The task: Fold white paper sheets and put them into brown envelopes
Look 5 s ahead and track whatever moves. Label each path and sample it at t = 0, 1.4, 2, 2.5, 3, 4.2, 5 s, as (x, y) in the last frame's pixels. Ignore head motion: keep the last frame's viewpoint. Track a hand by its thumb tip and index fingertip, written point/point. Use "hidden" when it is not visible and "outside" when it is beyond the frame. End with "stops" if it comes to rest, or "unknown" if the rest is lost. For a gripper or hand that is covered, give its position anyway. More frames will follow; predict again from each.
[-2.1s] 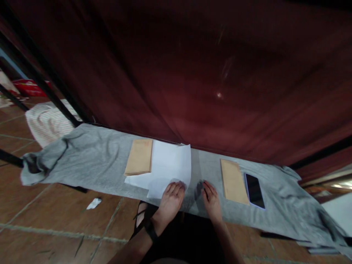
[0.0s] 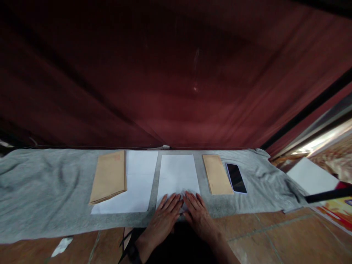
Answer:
white paper sheet: (178, 181) (176, 182) (180, 182) (178, 183) (180, 182) (178, 183) (179, 192)
left hand: (176, 214)/(184, 202) (173, 179)/(170, 168) (181, 169)/(179, 161) (173, 168)/(169, 160) (176, 198)/(177, 185) (166, 214)/(171, 202) (150, 225)/(163, 215)
right hand: (187, 214)/(182, 199) (179, 172)/(178, 165) (186, 166)/(189, 158) (187, 166)/(189, 158) (187, 165)/(189, 157) (196, 214)/(193, 198) (203, 221)/(194, 213)

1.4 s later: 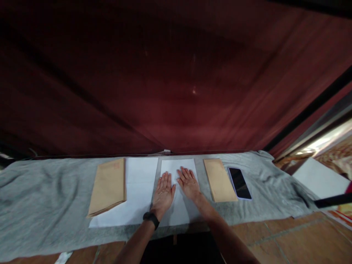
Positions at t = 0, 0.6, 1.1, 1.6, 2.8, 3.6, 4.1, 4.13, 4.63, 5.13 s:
white paper sheet: (177, 189) (181, 189) (179, 189) (181, 189) (179, 190) (180, 200) (180, 193) (180, 194) (180, 193) (185, 188)
left hand: (174, 186)/(171, 174) (181, 175)/(180, 166) (174, 174)/(170, 166) (178, 206)/(178, 192) (168, 225)/(172, 211) (151, 237)/(164, 225) (158, 226)/(163, 221) (159, 224)/(162, 221) (162, 206)/(159, 215) (156, 194)/(157, 196)
right hand: (180, 179)/(178, 171) (188, 171)/(189, 163) (188, 171)/(190, 162) (188, 170)/(190, 162) (199, 223)/(196, 206) (207, 231)/(197, 222) (205, 219)/(201, 216) (205, 217)/(202, 216) (201, 201)/(199, 203) (208, 198)/(205, 194)

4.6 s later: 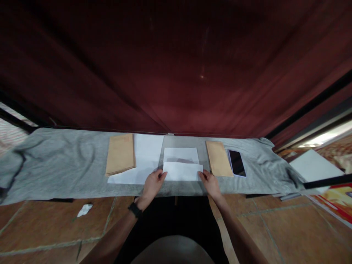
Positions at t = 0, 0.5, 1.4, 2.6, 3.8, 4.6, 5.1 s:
white paper sheet: (182, 165) (187, 157) hidden (181, 165) (182, 164) (182, 160) (183, 158)
left hand: (166, 173)/(163, 180) (163, 158)/(163, 161) unknown
right hand: (200, 173)/(198, 175) (207, 167)/(204, 165) (202, 161)/(200, 155) (199, 190)/(192, 182) (200, 182)/(198, 185) (198, 165)/(198, 170) (197, 161)/(198, 166)

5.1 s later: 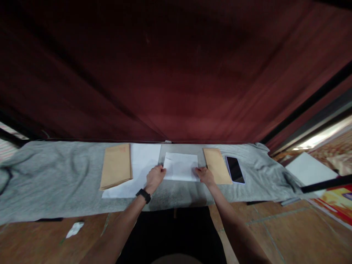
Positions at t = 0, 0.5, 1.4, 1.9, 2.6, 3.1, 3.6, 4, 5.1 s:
left hand: (164, 170)/(164, 173) (165, 166)/(164, 168) (166, 161)/(164, 163) (166, 161)/(164, 162) (183, 165)/(182, 158) (181, 166)/(179, 158) (177, 167)/(179, 158) (176, 168)/(175, 159) (177, 167)/(173, 158)
right hand: (196, 169)/(197, 174) (196, 165)/(197, 169) (196, 162)/(200, 164) (182, 165)/(183, 158) (182, 169)/(182, 161) (188, 162)/(190, 155) (181, 164)/(181, 157) (186, 165)/(188, 158) (189, 165)/(192, 158)

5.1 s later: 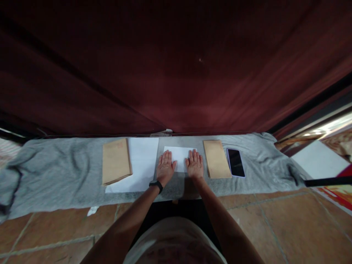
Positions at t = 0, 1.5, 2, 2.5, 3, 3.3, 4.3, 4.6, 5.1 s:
white paper sheet: (180, 160) (181, 160) (184, 162) (181, 167) (187, 166) (186, 160) (179, 168) (179, 165) (180, 170)
left hand: (175, 162)/(171, 153) (171, 162)/(168, 154) (164, 162)/(163, 153) (187, 175)/(189, 166) (180, 166)/(179, 158) (183, 164)/(181, 153) unknown
right hand: (187, 160)/(191, 151) (191, 153)/(189, 148) (196, 169)/(197, 171) (191, 180)/(192, 178) (199, 173)/(197, 171) (187, 178)/(182, 172) (188, 184)/(185, 175) stops

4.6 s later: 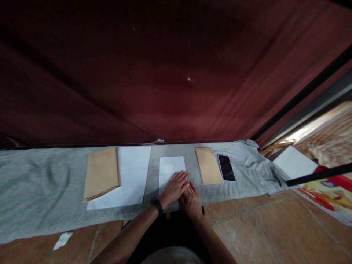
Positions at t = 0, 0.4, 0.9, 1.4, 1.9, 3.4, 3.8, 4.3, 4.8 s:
left hand: (187, 186)/(190, 177) (180, 169)/(183, 161) (175, 182)/(176, 171) (174, 194)/(175, 181) (177, 181)/(176, 170) (175, 172)/(171, 161) (177, 184)/(178, 173) (165, 194)/(164, 181) (178, 203)/(175, 187)
right hand: (182, 195)/(178, 185) (182, 195)/(178, 185) (183, 194)/(179, 184) (179, 178)/(179, 168) (181, 175)/(182, 165) (183, 187)/(182, 177) (183, 190)/(183, 178) stops

